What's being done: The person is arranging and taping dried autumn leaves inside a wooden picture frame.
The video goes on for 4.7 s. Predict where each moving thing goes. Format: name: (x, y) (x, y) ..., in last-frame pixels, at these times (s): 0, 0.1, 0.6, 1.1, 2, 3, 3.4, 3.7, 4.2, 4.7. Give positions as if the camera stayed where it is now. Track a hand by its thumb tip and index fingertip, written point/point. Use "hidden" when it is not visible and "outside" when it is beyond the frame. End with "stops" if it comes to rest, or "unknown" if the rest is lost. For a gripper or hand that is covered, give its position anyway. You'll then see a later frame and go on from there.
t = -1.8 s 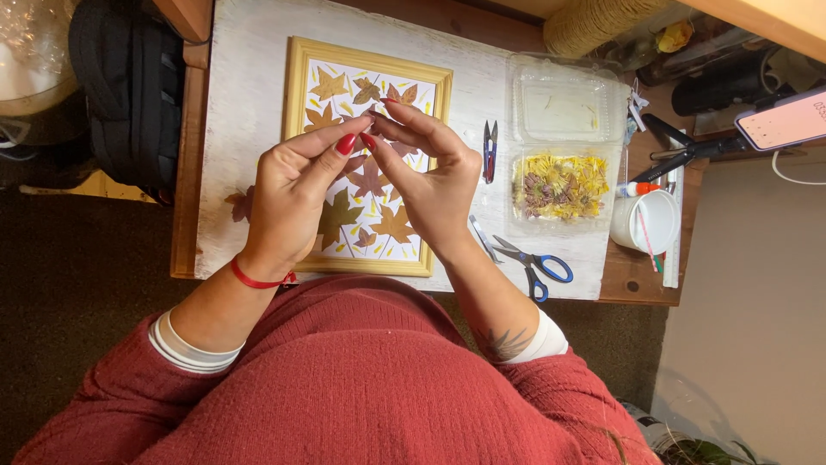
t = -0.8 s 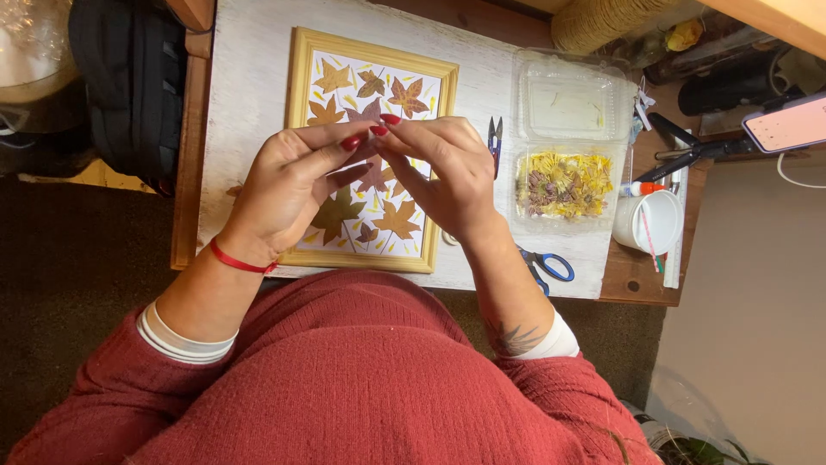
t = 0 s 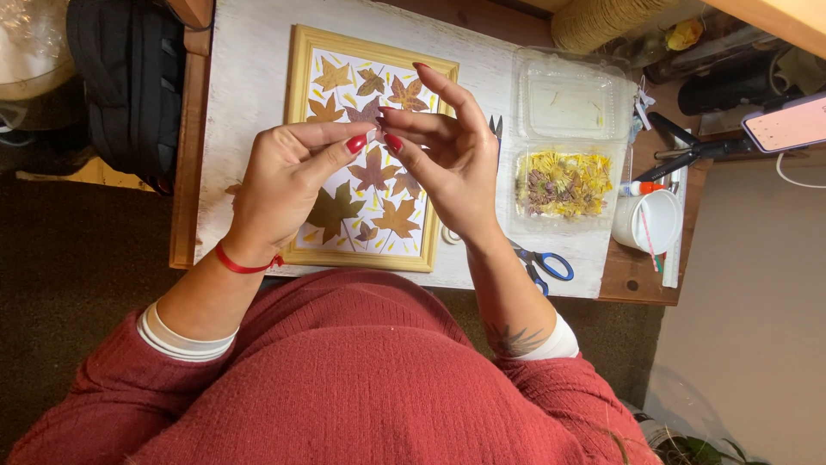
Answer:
right hand: (397, 144)/(427, 68) (394, 144)/(422, 69) (384, 147)/(411, 71) (402, 134)/(394, 105) (392, 140)/(385, 115) (390, 141)/(385, 109) (389, 141)/(384, 111) (389, 139)/(385, 110) (391, 139)/(388, 112) (393, 142)/(399, 105)

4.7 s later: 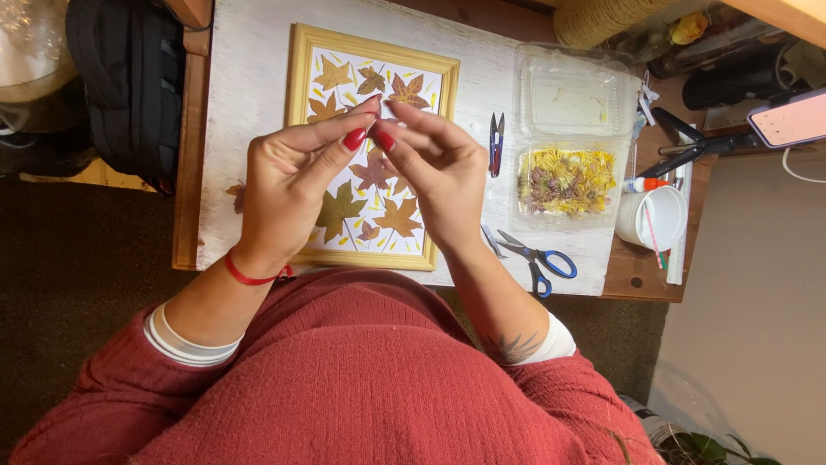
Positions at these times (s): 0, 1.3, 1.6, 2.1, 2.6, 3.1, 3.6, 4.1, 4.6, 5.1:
small piece of tape: (372, 124) (371, 134) (367, 136) (373, 144) (371, 147) (372, 151) (395, 117) (394, 118) (388, 111) (378, 113)
left hand: (354, 139)/(368, 117) (346, 143)/(363, 132) (335, 136)/(361, 131) (299, 94)/(374, 138) (288, 81)/(375, 142) (288, 83)/(375, 157) (314, 113)/(364, 104) (349, 174)/(390, 118) (341, 173)/(381, 112) (333, 180)/(374, 115)
right hand: (393, 141)/(399, 104) (389, 143)/(399, 102) (385, 148)/(393, 95) (391, 151)/(386, 100) (391, 155)/(379, 106) (394, 154)/(378, 105) (405, 130)/(428, 75) (404, 132)/(436, 63) (399, 130)/(429, 53) (391, 130)/(415, 58)

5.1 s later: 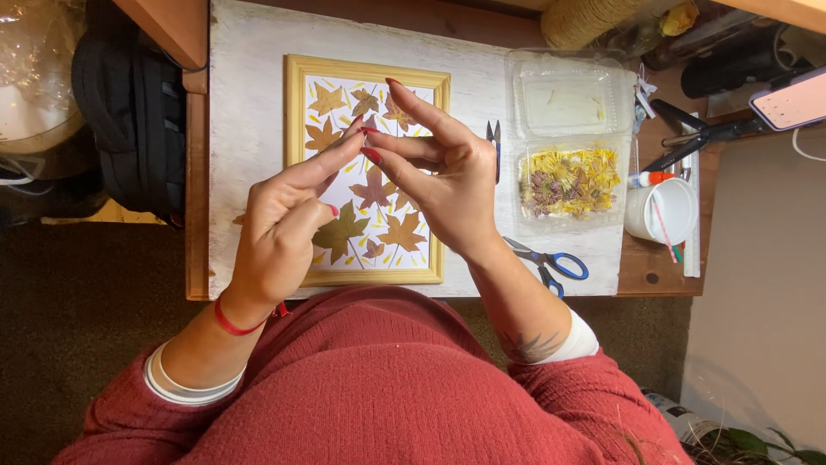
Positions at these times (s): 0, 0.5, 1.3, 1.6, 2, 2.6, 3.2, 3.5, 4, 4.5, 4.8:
small piece of tape: (363, 139) (358, 148) (345, 162) (348, 161) (344, 159) (342, 160) (341, 163) (348, 172) stops
left hand: (325, 207)/(359, 142) (309, 193)/(350, 149) (332, 176)/(340, 152) (336, 177)/(345, 155) (328, 174)/(336, 149) (325, 178)/(334, 156) (323, 177)/(332, 155) (333, 181)/(336, 160) (331, 190)/(335, 171) (334, 191)/(338, 173) (338, 191)/(336, 171)
right hand: (378, 154)/(394, 84) (387, 168)/(398, 86) (369, 174)/(366, 109) (369, 172)/(368, 104) (364, 169)/(368, 100) (361, 171)/(364, 104) (363, 167)/(362, 109) (379, 178)/(366, 172) (374, 182)/(360, 181) (374, 184)/(360, 185) (364, 182)/(353, 183)

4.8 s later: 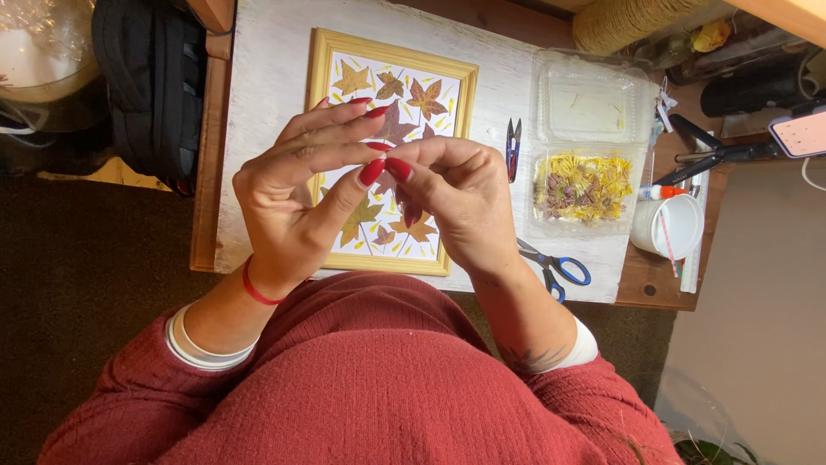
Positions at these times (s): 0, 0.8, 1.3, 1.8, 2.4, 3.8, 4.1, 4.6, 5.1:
metal tweezers: hidden (504, 225) (505, 226) (532, 162) (487, 146) (473, 143) (469, 135) (467, 131) (470, 128)
small piece of tape: (386, 159) (369, 137) (399, 159) hidden hidden (391, 171) (390, 173) (391, 170) (395, 165)
left hand: (378, 171)/(378, 150) (332, 143)/(358, 132) (367, 166)/(393, 154) (381, 185)/(393, 155) (383, 199)/(388, 161) (358, 187)/(374, 155) (361, 191)/(377, 165) (360, 191)/(378, 162) (359, 187)/(383, 173)
right hand: (400, 165)/(387, 164) (499, 226)/(514, 219) (507, 237)/(515, 228) (504, 174)/(509, 160) (467, 158)/(454, 153) (438, 137)/(445, 148) (426, 127)/(462, 127) (426, 120)/(464, 125) (428, 110)/(466, 117)

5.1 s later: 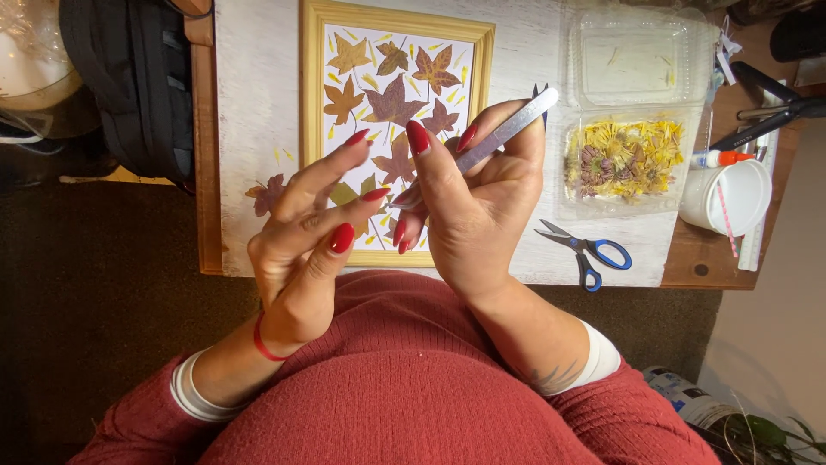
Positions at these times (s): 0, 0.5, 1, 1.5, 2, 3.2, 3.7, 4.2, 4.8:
metal tweezers: (479, 152) (475, 156) (482, 154) (477, 158) (481, 159) (568, 138) (544, 128) (477, 149) (423, 139)
left hand: (348, 232)/(376, 211) (340, 228)/(378, 210) (344, 221)/(377, 204) (335, 225)/(376, 203) (327, 211)/(369, 187) (319, 189)/(348, 148) (327, 156)/(356, 138) (308, 165)/(351, 157) (300, 164)/(351, 163)
right hand: (425, 136)/(474, 137) (422, 141)/(471, 142) (431, 133)/(479, 140) (425, 139)/(474, 143) (430, 142)/(476, 145) (532, 119)/(562, 128) (526, 132)/(543, 134) (463, 154)/(455, 150) (411, 149)/(407, 135)

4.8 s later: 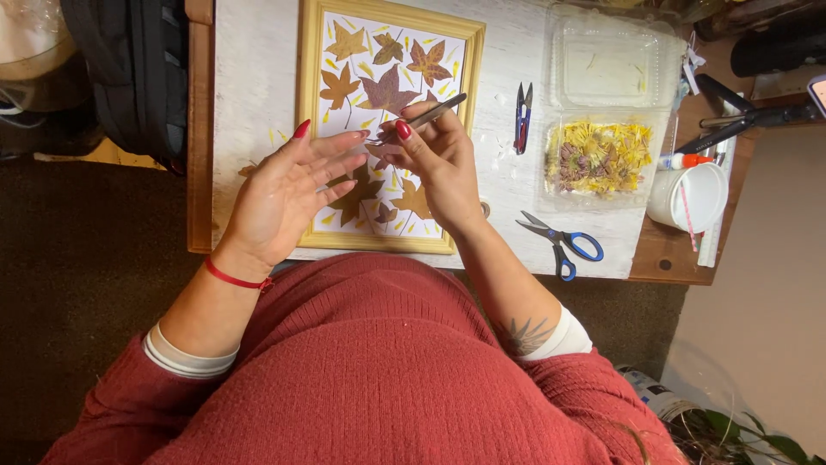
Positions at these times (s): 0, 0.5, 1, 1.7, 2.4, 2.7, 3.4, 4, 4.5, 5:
metal tweezers: (418, 120) (410, 120) (406, 119) (372, 104) (364, 106) (364, 106) (363, 108) (365, 100) (239, 114) (249, 109)
left hand: (298, 134)/(347, 139) (301, 135)/(347, 141) (313, 139)/(339, 126) (287, 172)/(294, 143) (314, 172)/(322, 143) (314, 170)/(328, 140) (321, 173)/(326, 139) (267, 172)/(265, 144) (250, 231)/(248, 214) (250, 229)/(246, 209)
right hand: (406, 129)/(403, 116) (398, 131)/(398, 116) (390, 128)/(391, 117) (362, 121)/(372, 102) (356, 121)/(366, 100) (354, 121)/(365, 100) (355, 119)/(369, 102) (356, 117)/(368, 102) (245, 131)/(247, 114) (255, 129)/(256, 112)

